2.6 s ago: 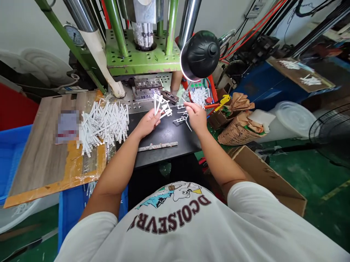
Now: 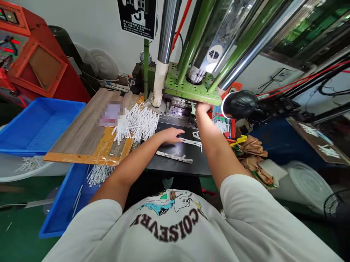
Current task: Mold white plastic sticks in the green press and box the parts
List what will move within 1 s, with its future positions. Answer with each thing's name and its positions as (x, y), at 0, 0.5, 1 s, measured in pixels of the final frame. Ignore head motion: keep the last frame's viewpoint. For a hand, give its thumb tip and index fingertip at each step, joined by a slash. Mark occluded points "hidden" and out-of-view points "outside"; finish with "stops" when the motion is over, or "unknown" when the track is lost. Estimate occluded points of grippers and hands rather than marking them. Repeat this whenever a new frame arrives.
white molded plastic sticks on runner: (190, 142) (198, 149) (198, 149)
short gray metal bar: hidden (188, 133) (177, 137)
left hand: (181, 140)/(185, 133) (187, 121)/(186, 121) (169, 143)/(172, 138)

